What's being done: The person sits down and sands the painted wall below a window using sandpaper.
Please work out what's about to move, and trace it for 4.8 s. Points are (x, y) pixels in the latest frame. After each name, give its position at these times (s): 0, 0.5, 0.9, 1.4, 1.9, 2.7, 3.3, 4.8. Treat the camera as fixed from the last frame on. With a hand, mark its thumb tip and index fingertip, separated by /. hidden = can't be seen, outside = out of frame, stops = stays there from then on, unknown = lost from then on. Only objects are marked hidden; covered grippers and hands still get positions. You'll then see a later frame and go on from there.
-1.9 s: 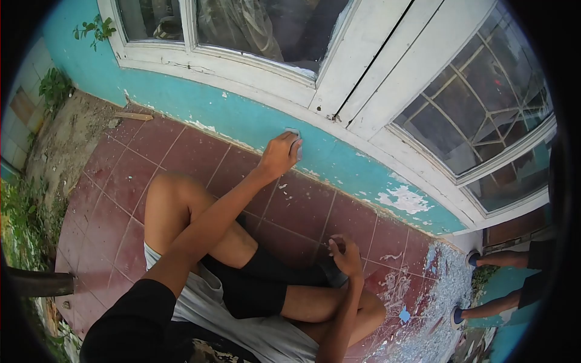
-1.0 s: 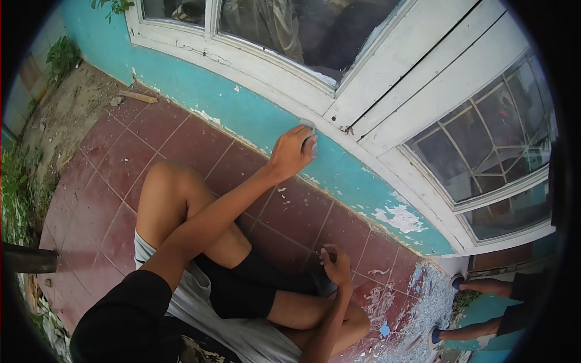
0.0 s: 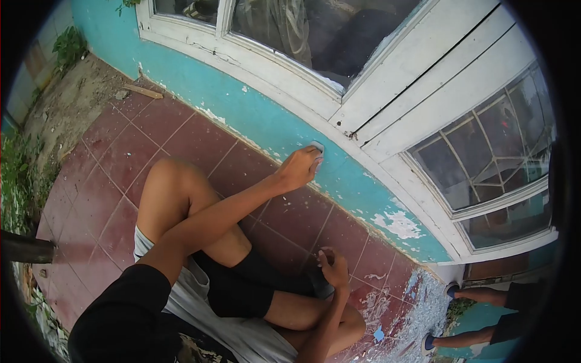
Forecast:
folded gray sandpaper: (318, 156) (314, 142) (314, 141) (317, 159) (316, 149) (311, 140) (318, 155) (316, 154)
left hand: (320, 154)/(317, 152) (317, 144)/(315, 142) (315, 142)/(314, 141) (316, 154)/(315, 152) (319, 152)/(317, 150) (313, 141)/(309, 140) (322, 153)/(318, 152) (321, 154)/(318, 153)
right hand: (321, 252)/(322, 249) (322, 254)/(323, 251) (323, 253)/(325, 250) (333, 250)/(335, 245) (352, 255)/(357, 248) (430, 317)/(424, 309) (321, 239)/(320, 238) (317, 250)/(321, 247)

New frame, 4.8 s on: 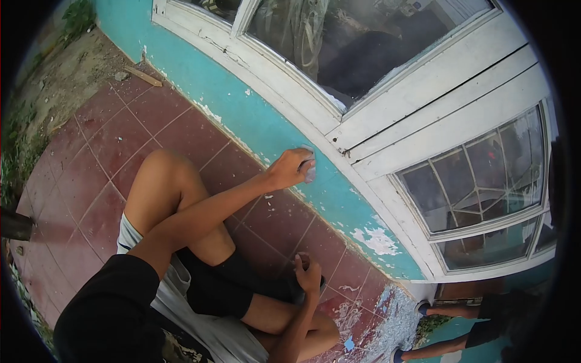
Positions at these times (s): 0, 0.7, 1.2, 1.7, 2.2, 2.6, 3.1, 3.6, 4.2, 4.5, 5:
folded gray sandpaper: (309, 165) (310, 162) (305, 148) (308, 164) (307, 166) (306, 161) (306, 158) (308, 167) (304, 149) (307, 156) (308, 165)
left hand: (313, 166)/(310, 164) (313, 161)/(310, 159) (310, 152)/(306, 152) (307, 161)/(308, 156) (312, 165)/(310, 162) (310, 159)/(308, 156) (308, 155)/(304, 153) (311, 157)/(306, 157) (308, 148)/(302, 149) (311, 152)/(303, 154) (310, 156)/(302, 159)

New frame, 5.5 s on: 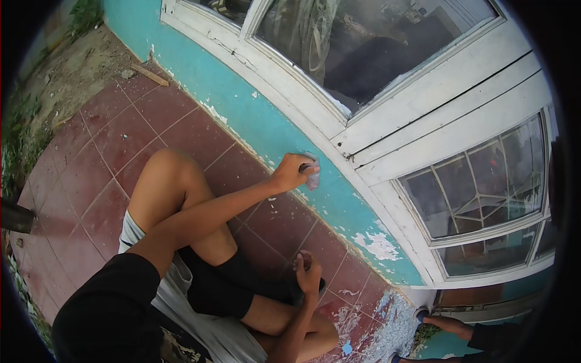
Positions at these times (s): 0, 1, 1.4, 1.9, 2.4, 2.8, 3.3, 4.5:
folded gray sandpaper: (312, 172) (311, 169) (310, 172) (311, 161) (310, 170) (309, 169) (308, 156) (311, 160)

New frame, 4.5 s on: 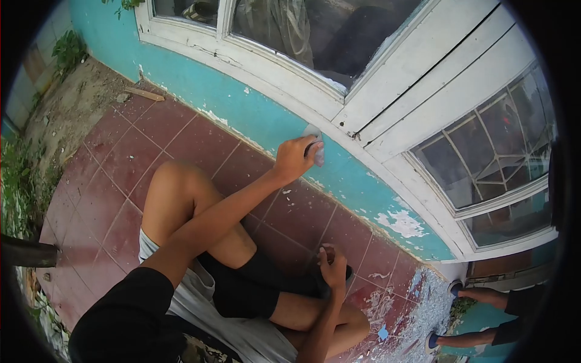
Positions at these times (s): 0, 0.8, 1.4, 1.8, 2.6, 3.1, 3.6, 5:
folded gray sandpaper: (316, 145) (318, 152) (317, 155) (314, 139) (319, 154) (317, 148) (322, 160) (314, 158)

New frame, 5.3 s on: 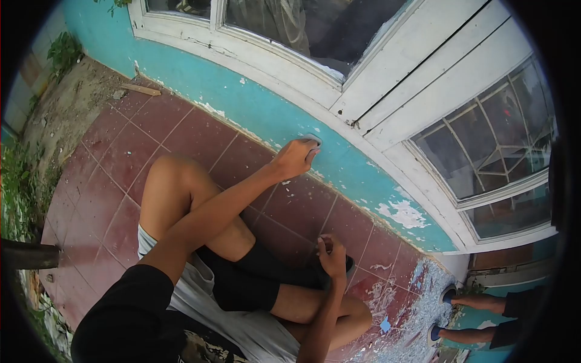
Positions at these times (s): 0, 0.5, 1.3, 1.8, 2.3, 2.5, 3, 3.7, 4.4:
folded gray sandpaper: (313, 147) (312, 131) (317, 143) (314, 135) (317, 137) (317, 145) (314, 133) (309, 127) (302, 118)
left hand: (318, 141)/(315, 139) (319, 130)/(313, 133) (320, 138)/(318, 135) (320, 137)/(317, 135) (321, 140)/(319, 137) (319, 144)/(318, 141) (319, 134)/(317, 132) (315, 126)/(309, 129) (306, 112)/(297, 121)

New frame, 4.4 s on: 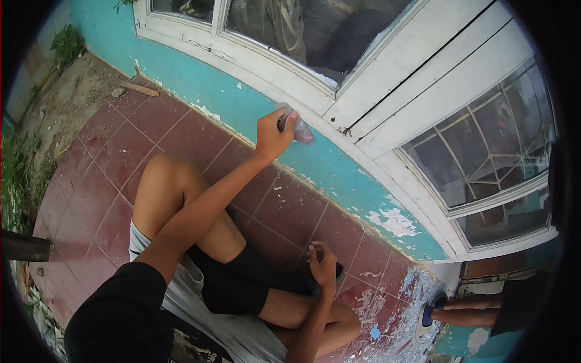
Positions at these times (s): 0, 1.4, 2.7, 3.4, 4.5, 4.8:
folded gray sandpaper: (296, 124) (293, 128) (292, 123) (313, 151) (309, 147) (302, 135)
left hand: (300, 119)/(291, 127) (289, 118)/(287, 133) (290, 114)/(286, 127) (314, 139)/(302, 149) (309, 134)/(296, 147) (300, 125)/(292, 138)

